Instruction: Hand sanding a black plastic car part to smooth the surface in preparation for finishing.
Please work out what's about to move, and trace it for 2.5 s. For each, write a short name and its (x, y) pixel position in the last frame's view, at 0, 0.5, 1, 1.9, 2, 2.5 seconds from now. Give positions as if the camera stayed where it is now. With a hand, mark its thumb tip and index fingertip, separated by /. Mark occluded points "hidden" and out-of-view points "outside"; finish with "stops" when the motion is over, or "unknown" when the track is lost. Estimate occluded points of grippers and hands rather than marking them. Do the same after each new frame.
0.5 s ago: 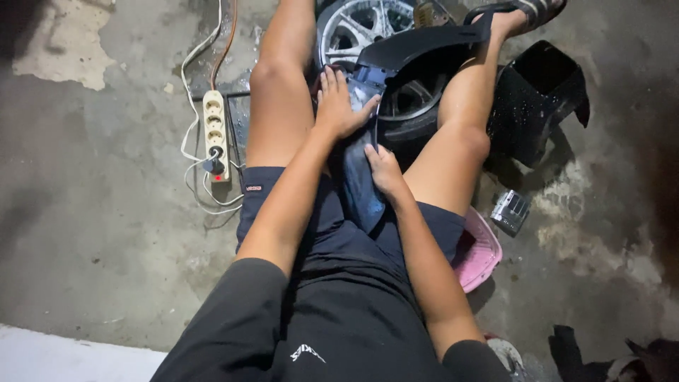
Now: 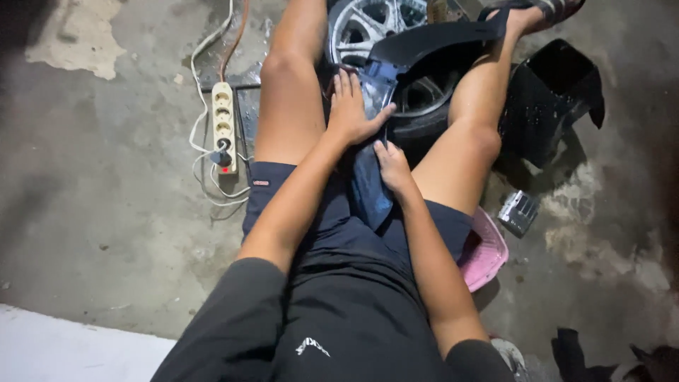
small piece of sandpaper: (346, 84) (351, 94) (341, 81) (345, 86) (354, 96) (343, 84)
left hand: (393, 108)/(351, 74) (396, 115)/(354, 80) (386, 100)/(346, 73) (394, 105)/(355, 79) (398, 115)/(363, 87) (383, 98)/(348, 76)

